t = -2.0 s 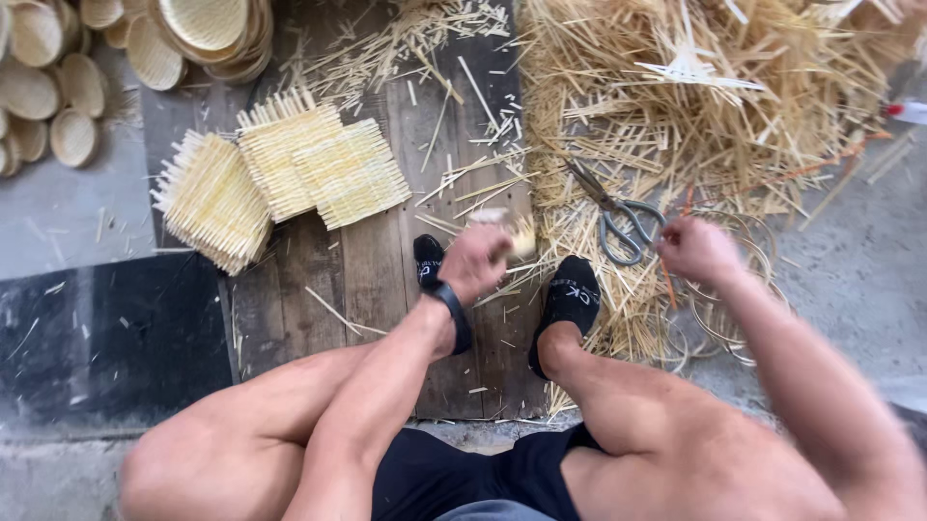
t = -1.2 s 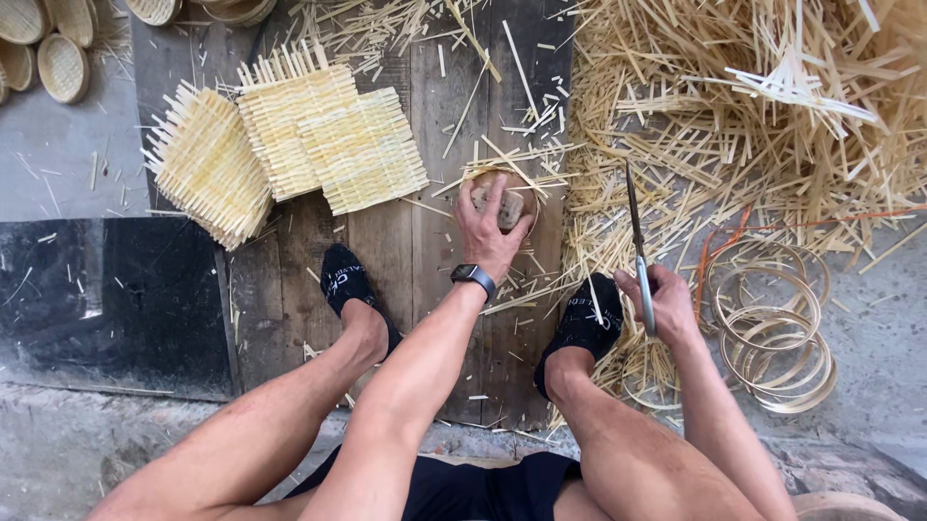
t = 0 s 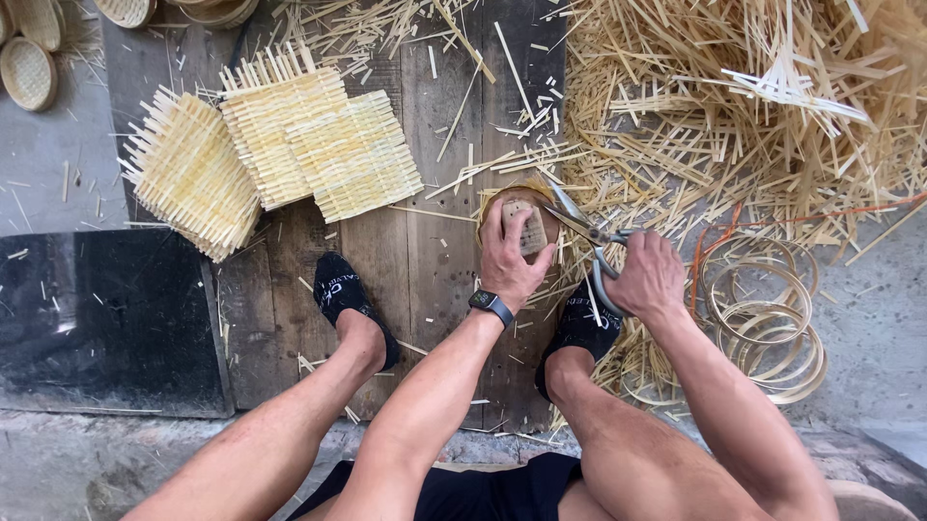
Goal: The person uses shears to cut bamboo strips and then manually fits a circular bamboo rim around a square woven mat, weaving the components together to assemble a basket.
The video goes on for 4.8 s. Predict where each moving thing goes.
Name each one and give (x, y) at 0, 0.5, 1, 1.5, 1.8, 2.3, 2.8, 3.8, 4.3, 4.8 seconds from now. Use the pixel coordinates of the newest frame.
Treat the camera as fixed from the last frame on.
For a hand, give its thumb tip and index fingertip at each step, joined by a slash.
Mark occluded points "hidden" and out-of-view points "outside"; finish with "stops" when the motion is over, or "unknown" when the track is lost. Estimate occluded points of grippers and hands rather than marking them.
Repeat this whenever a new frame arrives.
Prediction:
large metal shears: (594, 239) (601, 230) (609, 231) (617, 234) (608, 229) (606, 231) (606, 227) (609, 231) (611, 232) (678, 209)
round wooden mold with block handle: (521, 224) (531, 226) (535, 230) (529, 227) (533, 227) (529, 229) (529, 225) (533, 228) (538, 236) (531, 247)
small round woven basket: (516, 190) (523, 189) (532, 193) (541, 195) (536, 195) (536, 196) (532, 191) (537, 196) (570, 242) (546, 211)
left hand: (551, 248)/(528, 208) (547, 251)/(530, 201) (525, 257)/(549, 215) (540, 270)/(548, 229) (532, 257)/(551, 238) (531, 275)/(549, 231) (518, 249)/(528, 200) (533, 259)/(558, 231) (523, 271)/(555, 251) (525, 195)/(516, 204)
right hand: (599, 261)/(639, 251) (611, 247)/(640, 233) (633, 240)/(649, 235) (631, 245)/(655, 238) (631, 243)/(645, 236) (624, 249)/(647, 237) (637, 251)/(649, 233) (636, 259)/(653, 235) (642, 258)/(654, 242) (625, 252)/(649, 241)

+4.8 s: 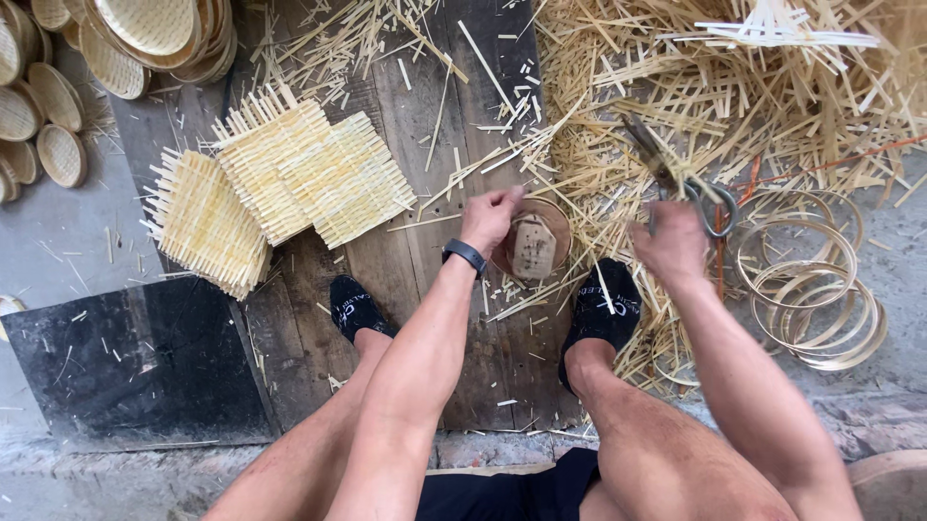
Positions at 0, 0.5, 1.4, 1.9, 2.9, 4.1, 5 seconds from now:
large metal shears: (678, 179) (669, 199) stops
round wooden mold with block handle: (532, 240) (537, 245) (529, 225) (529, 227) (552, 265) (518, 256) hidden
small round woven basket: (542, 201) (549, 208) (526, 188) (509, 198) (511, 248) hidden hidden
square woven bamboo mat: (348, 179) (348, 179) (348, 179) (348, 179) (348, 179) (348, 179) (522, 257)
left hand: (517, 189)/(511, 198) (534, 195)/(530, 192) (499, 254)/(506, 241) (490, 240)/(483, 215) (497, 207)/(505, 209) (402, 218)/(399, 181) (485, 266)/(445, 243)
right hand: (630, 231)/(655, 216) (563, 226)/(571, 223) (557, 250)/(553, 253) (590, 220)/(567, 239) (559, 272)/(558, 257) (535, 249)/(535, 236) (552, 264)/(557, 247)

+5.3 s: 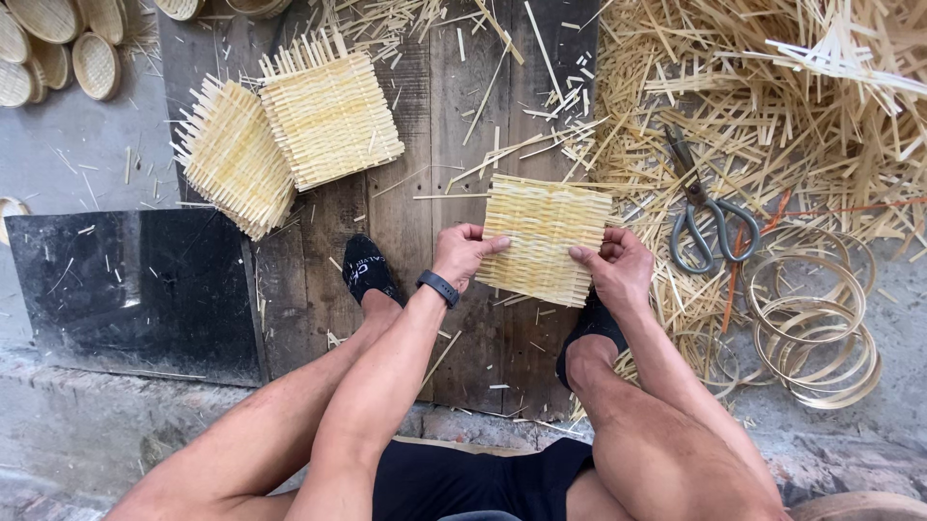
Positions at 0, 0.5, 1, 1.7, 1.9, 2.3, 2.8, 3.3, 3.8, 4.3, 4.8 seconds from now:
square woven bamboo mat: (543, 240) (537, 222) stops
thin bamboo rim ring: hidden hidden (821, 295) (619, 321) (599, 316) (576, 256) (565, 292) (573, 253) (545, 225) stops
left hand: (504, 241)/(496, 235) (502, 231)/(493, 226) (497, 216)/(452, 187) (608, 216)/(607, 258) (596, 192)/(583, 263) (505, 190)/(533, 198) (557, 229)/(539, 241) (517, 216)/(519, 199) (506, 219)/(503, 210) (499, 212)/(497, 203) (501, 214)/(495, 204)
right hand: (574, 249)/(593, 232) (575, 229)/(593, 211) (774, 313)/(772, 312) (628, 272)/(634, 262) (601, 264)/(598, 248) (653, 233)/(615, 235) (609, 243)/(619, 280) (630, 235)/(632, 231) (587, 226)/(597, 219) (584, 223)/(592, 217) (583, 231)/(594, 221)

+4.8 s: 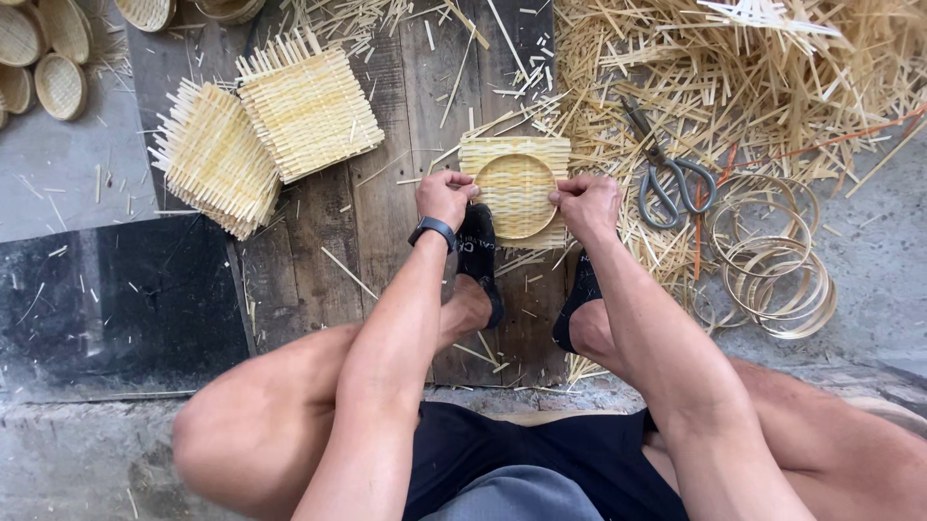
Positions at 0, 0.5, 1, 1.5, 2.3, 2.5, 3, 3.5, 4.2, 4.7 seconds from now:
large metal shears: (660, 164) (660, 164) (660, 164) (660, 164) (660, 164) (660, 164) (660, 164) (660, 164) (635, 187) (589, 182)
round wooden mold with block handle: hidden hidden hidden hidden hidden hidden hidden (504, 188) (519, 178) (523, 176)
square woven bamboo mat: (516, 191) (516, 191) (522, 188) (524, 189) (521, 187) (520, 193) (519, 193) (483, 173) (520, 143) (521, 139)
left hand: (476, 190)/(469, 181) (475, 192)/(471, 185) (509, 159)/(508, 149) (531, 157)/(531, 147) (524, 154)/(522, 150) (526, 153)/(518, 157) (525, 156)/(519, 147) (494, 236)/(503, 232) (535, 191)/(540, 160) (534, 196)/(506, 149)
right hand: (554, 195)/(563, 184) (555, 196)/(560, 189) (526, 216)/(526, 245) (517, 233)/(513, 250) (526, 210)/(525, 226) (548, 166)/(558, 175) (563, 153)/(566, 169) (714, 190)/(724, 181) (633, 234)/(643, 218) (595, 204)/(629, 186)

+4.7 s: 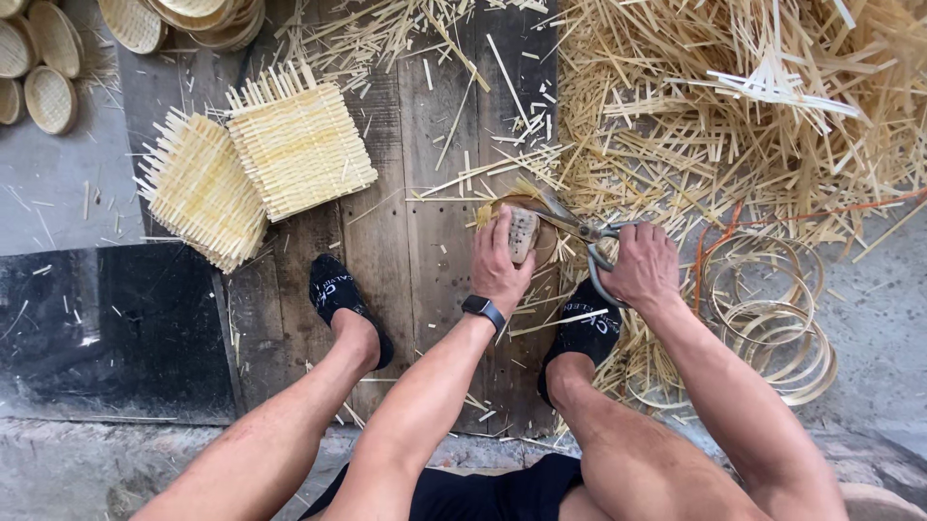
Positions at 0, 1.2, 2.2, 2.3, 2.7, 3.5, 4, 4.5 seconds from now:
round wooden mold with block handle: (519, 233) (523, 235) (535, 238) (533, 235) (530, 231) (536, 242) (534, 238) (536, 246)
square woven bamboo mat: (516, 200) (514, 202) (524, 200) (524, 195) (535, 194) (530, 208) stops
left hand: (530, 252)/(501, 206) (551, 257)/(510, 209) (537, 264)/(542, 216) (534, 266)/(543, 216) (536, 262)/(552, 227) (521, 268)/(553, 232) (540, 269)/(553, 247) (521, 278)/(546, 268)
right hand: (595, 259)/(632, 242) (609, 255)/(645, 237) (601, 253)/(636, 233) (607, 254)/(639, 242) (606, 251)/(641, 236) (599, 255)/(638, 227) (604, 252)/(644, 226) (608, 257)/(641, 241)

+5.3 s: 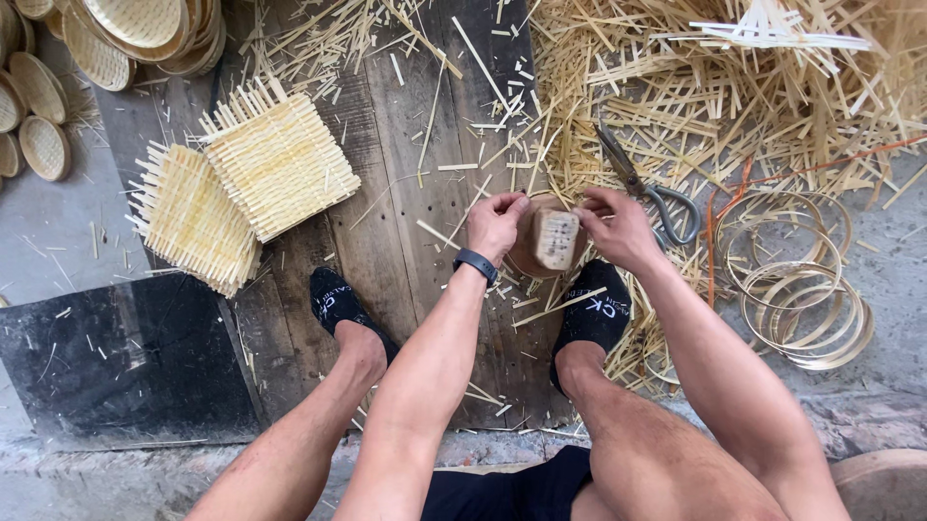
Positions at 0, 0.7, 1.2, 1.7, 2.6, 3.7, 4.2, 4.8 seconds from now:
round wooden mold with block handle: (546, 237) (531, 249) (519, 233) (513, 236) (544, 243) (518, 243) (509, 243) hidden
square woven bamboo mat: (542, 198) (534, 210) (517, 194) (510, 198) (525, 214) hidden hidden hidden
square woven bamboo mat: (282, 165) (282, 165) (282, 165) (282, 165) (282, 165) (282, 165) (287, 166) (496, 241)
left hand: (525, 197)/(521, 195) (516, 208)/(514, 201) (491, 239)/(500, 242) (491, 252)/(495, 241) (513, 214)/(515, 202) (496, 227)/(489, 218) (308, 205)/(295, 184) (485, 294)/(493, 280)
right hand: (582, 216)/(597, 192) (561, 223)/(562, 220) (552, 242)/(553, 249) (548, 243)/(552, 250) (544, 257)/(544, 241) (554, 228)/(542, 235) (544, 241)/(532, 230) (571, 225)/(557, 228)

